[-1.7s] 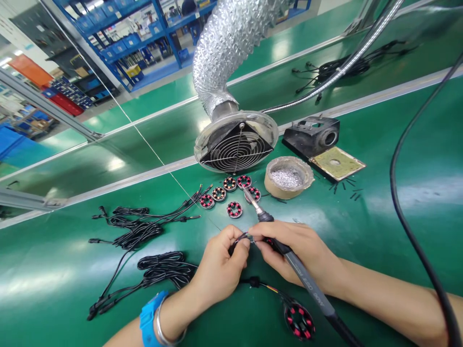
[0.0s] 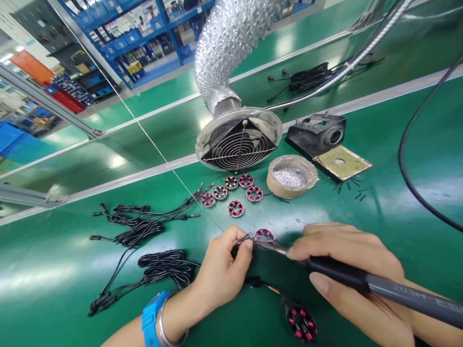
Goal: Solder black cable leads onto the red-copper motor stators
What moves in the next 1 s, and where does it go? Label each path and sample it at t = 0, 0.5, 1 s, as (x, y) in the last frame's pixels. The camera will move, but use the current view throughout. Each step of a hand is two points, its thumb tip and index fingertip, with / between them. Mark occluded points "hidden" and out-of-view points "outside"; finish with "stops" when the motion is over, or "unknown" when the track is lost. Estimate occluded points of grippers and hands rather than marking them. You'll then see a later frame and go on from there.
soldering iron with black and grey handle: (362, 280) (383, 260) (292, 265)
right hand: (315, 268)/(293, 263) (319, 225)/(305, 212) (264, 240)/(255, 244)

